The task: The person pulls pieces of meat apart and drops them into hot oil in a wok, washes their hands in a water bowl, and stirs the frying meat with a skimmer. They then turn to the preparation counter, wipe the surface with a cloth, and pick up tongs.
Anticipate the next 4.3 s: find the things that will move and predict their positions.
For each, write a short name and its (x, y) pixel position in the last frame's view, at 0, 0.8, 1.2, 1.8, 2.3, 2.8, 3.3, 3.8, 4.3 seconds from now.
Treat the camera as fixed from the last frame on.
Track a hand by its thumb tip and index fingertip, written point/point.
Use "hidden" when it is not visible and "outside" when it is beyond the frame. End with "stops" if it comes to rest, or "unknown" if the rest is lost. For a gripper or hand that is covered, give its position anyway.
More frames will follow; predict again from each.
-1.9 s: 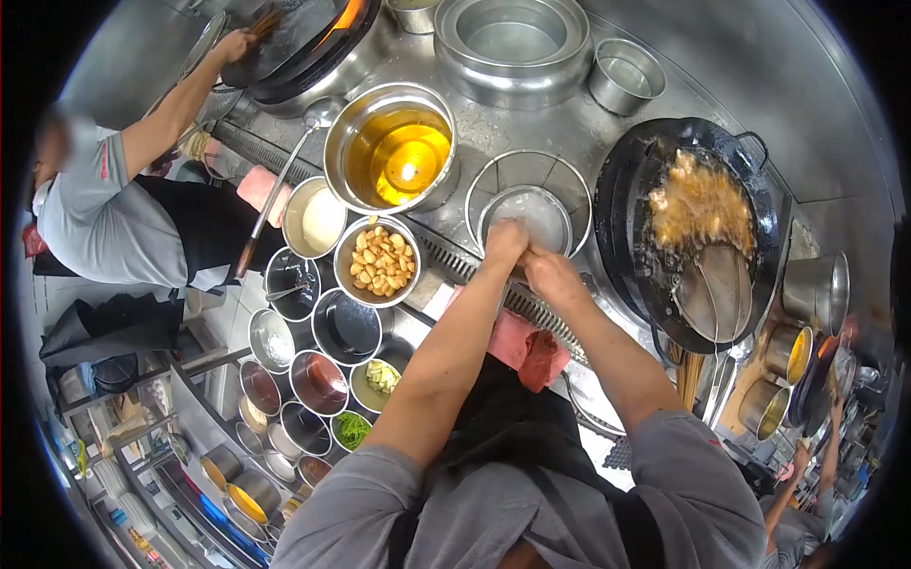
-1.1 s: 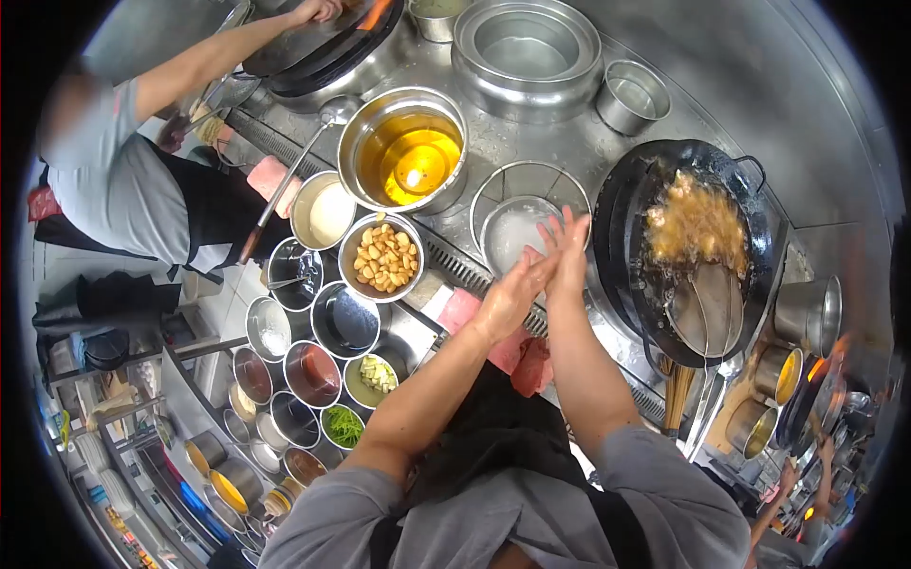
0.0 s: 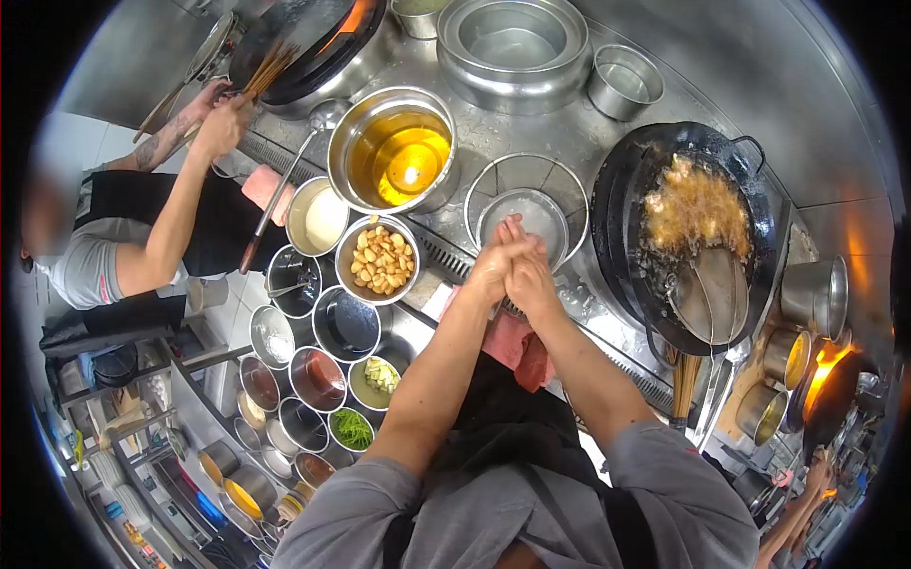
small steel bowl: (525, 223) (525, 223) (525, 223) (522, 229) (542, 193) (564, 100) (501, 9) (524, 35) (513, 48)
left hand: (515, 224)/(526, 219) (520, 218)/(543, 220) (496, 216)/(516, 236) (483, 246)/(472, 235) (500, 210)/(487, 187) (526, 89)/(525, 70) (483, 12)/(477, 10) (498, 44)/(491, 42) (475, 33)/(468, 32)
right hand: (505, 259)/(503, 228) (501, 261)/(511, 235) (530, 250)/(528, 232) (520, 256)/(519, 252) (618, 377)/(618, 367) (634, 395)/(635, 385) (642, 399)/(645, 390) (639, 396)/(641, 389) (657, 385)/(658, 377)

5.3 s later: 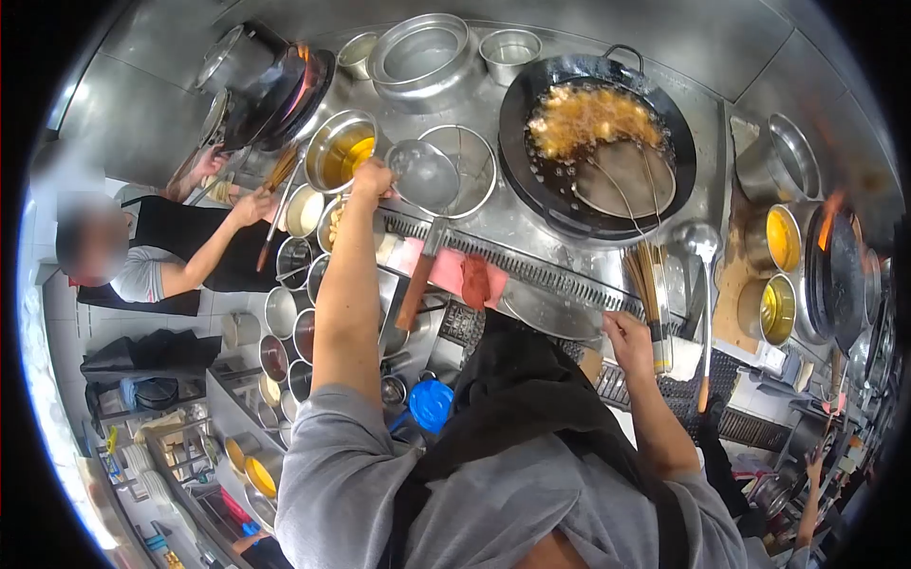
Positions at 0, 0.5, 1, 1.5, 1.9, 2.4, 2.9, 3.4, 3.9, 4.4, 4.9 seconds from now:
small steel bowl: (421, 174) (475, 201) (430, 243) (402, 418) (415, 541) hidden hidden hidden hidden hidden hidden
left hand: (392, 173)/(393, 173) (452, 222)/(450, 214) (406, 295)/(407, 297) (407, 480)/(413, 479) outside (432, 478)/(431, 473) (485, 377)/(478, 364) (550, 356)/(549, 347) (498, 391)/(495, 380) (453, 420)/(449, 412) (457, 415)/(456, 410)
right hand: (609, 323)/(608, 317) (625, 346)/(627, 343) (579, 292)/(591, 279) (491, 371)/(500, 364) (443, 382)/(459, 372) (519, 407)/(526, 400) (551, 341)/(571, 338) (561, 349)/(564, 359) (593, 359)/(605, 344) (607, 354)/(610, 351) (608, 352)/(608, 355)

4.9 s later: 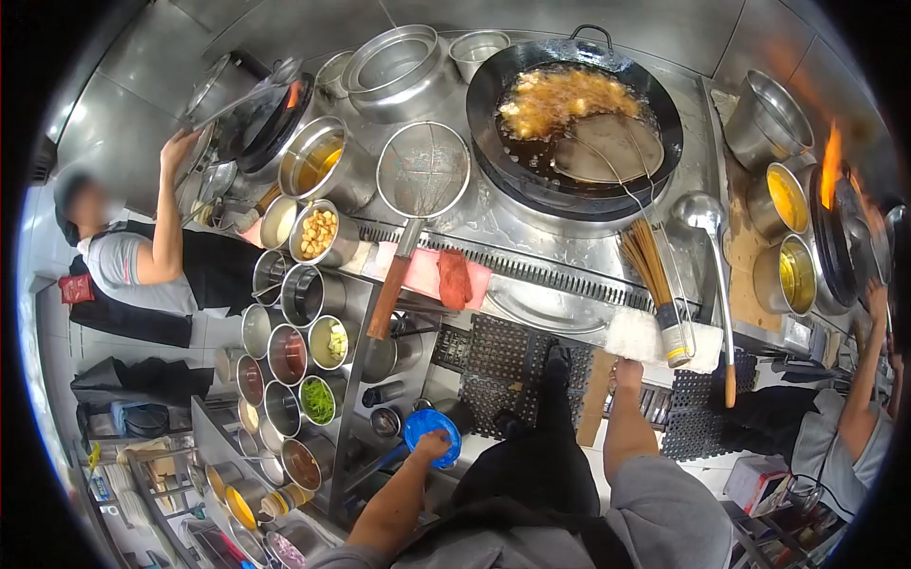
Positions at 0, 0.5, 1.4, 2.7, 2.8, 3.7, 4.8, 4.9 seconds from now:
metal-handled fine mesh skimmer: (609, 152) (609, 152) (609, 152) hidden hidden (588, 154) (574, 154) (570, 152)
left hand: (450, 441)/(449, 435) (463, 429)/(461, 421) (477, 400)/(474, 391) (442, 532)/(445, 527) (443, 534)/(445, 530) (415, 480)/(418, 480) stops
right hand: (616, 358)/(617, 362) (617, 356)/(618, 358) (616, 367)/(616, 368) (497, 344)/(505, 318) (493, 337)/(497, 313) (656, 320)/(660, 290) stops

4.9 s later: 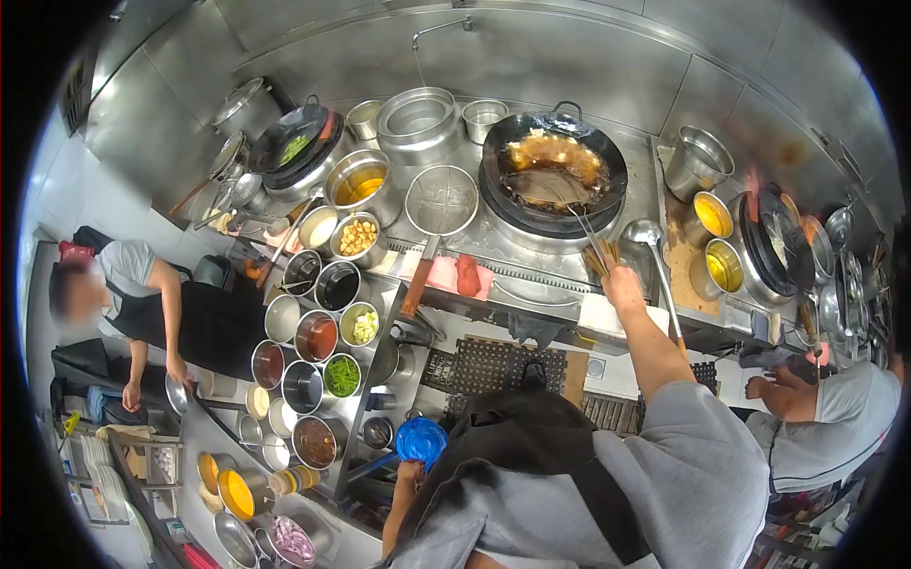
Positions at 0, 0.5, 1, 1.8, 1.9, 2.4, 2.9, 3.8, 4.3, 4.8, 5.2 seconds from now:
metal-handled fine mesh skimmer: (551, 189) (560, 190) (563, 196) (560, 201) (556, 201) (556, 177) (611, 169) (572, 151) (546, 149) (445, 195) (534, 153)
left hand: (423, 465)/(424, 463) (426, 469)/(428, 468) (432, 459)/(434, 458) (440, 452)/(440, 454) (439, 443)/(439, 446) (452, 402)/(453, 404) (441, 388)/(438, 390) (425, 393)/(424, 392) (423, 409)/(424, 409) (429, 395)/(429, 395) (426, 419)/(418, 418)
right hand: (609, 279)/(609, 261) (617, 276)/(617, 257) (616, 283)/(617, 271) (624, 287)/(624, 269) (629, 285)/(628, 265) (655, 260)/(653, 245) (624, 254)/(621, 248) (580, 224)/(575, 222) (567, 227)/(563, 225) (516, 259)/(513, 246) (590, 252)/(585, 243)

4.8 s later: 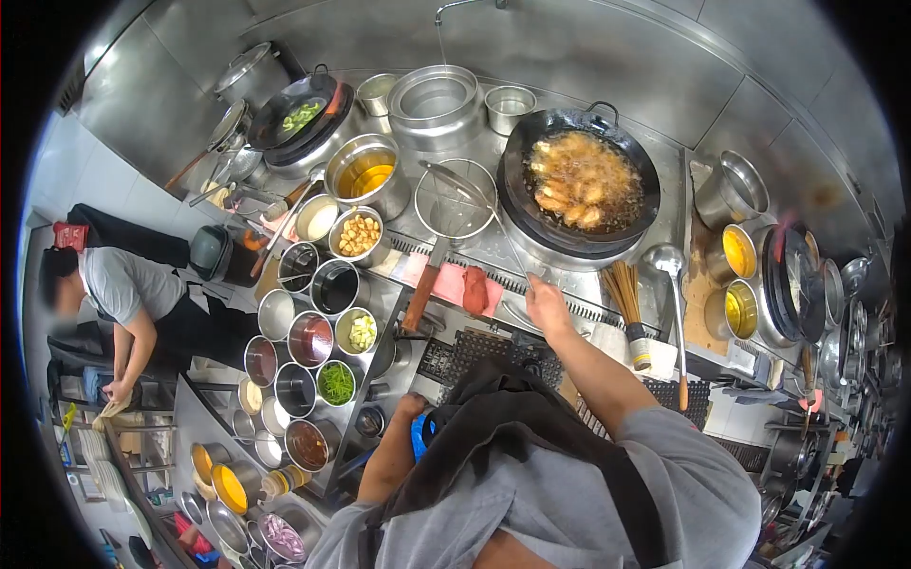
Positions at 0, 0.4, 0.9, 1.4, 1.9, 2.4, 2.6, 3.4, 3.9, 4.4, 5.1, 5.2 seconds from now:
metal-handled fine mesh skimmer: (458, 185) (552, 151) (573, 175) (491, 147) (636, 125) (638, 121) (609, 107) (514, 121) (638, 164) (610, 157) (643, 128) (647, 146)
left hand: (424, 404)/(424, 403) (419, 424)/(412, 421) (419, 389)/(418, 389) (416, 412)/(415, 413) (424, 413)/(424, 411) (429, 402)/(428, 398) (435, 406)/(433, 407) (418, 428)/(416, 429) (419, 398)/(418, 395) (421, 414)/(417, 415) (429, 401)/(428, 405) (428, 406)/(427, 408)
right hand: (532, 292)/(530, 275) (615, 303)/(611, 291) (608, 311)/(604, 311) (564, 286)/(557, 273) (675, 234)/(676, 225) (655, 230)/(653, 230) (639, 234)/(636, 227) (590, 273)/(587, 256) (651, 265)/(649, 260) (624, 257)/(623, 257) (670, 251)/(668, 242) (667, 267)/(664, 257)

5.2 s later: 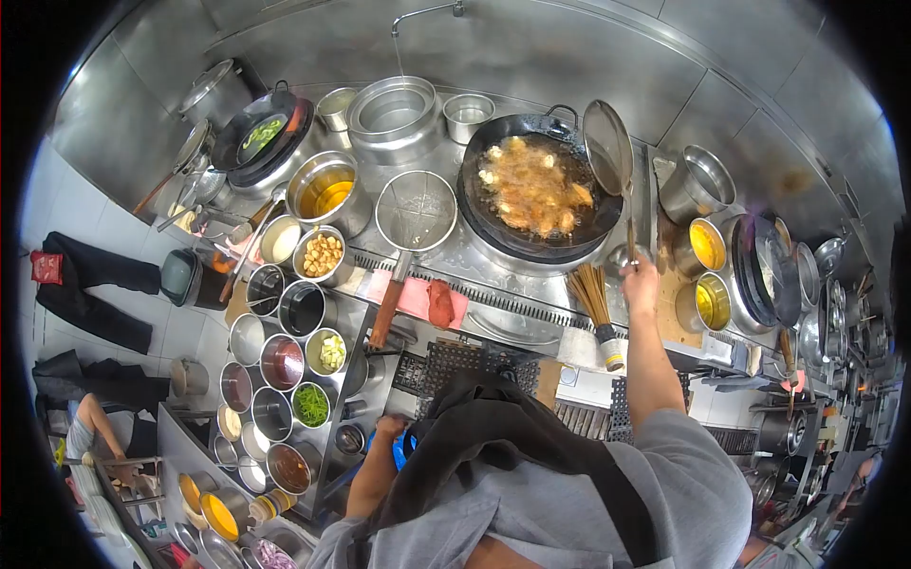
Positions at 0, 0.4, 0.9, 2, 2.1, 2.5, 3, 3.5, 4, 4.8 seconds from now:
metal-handled fine mesh skimmer: (606, 148) (600, 189) (616, 152) (590, 177) (579, 171) (513, 194) (541, 185) (533, 185) (409, 197) (526, 181)
left hand: (404, 421)/(403, 423) (399, 428)/(399, 426) (401, 421)/(402, 420) (386, 432)/(388, 430) (384, 434)/(385, 434) (395, 426)/(396, 424) (407, 436)/(406, 437) (414, 419)/(413, 418) (393, 438)/(392, 439) (394, 426)/(394, 426)
right hand: (632, 267)/(629, 257) (609, 291)/(607, 287) (633, 283)/(634, 267) (607, 317)/(608, 310) (608, 325)/(613, 305) (605, 325)/(601, 309) (625, 307)/(616, 292) (585, 312)/(583, 307) (498, 298)/(496, 281) (626, 291)/(618, 270)

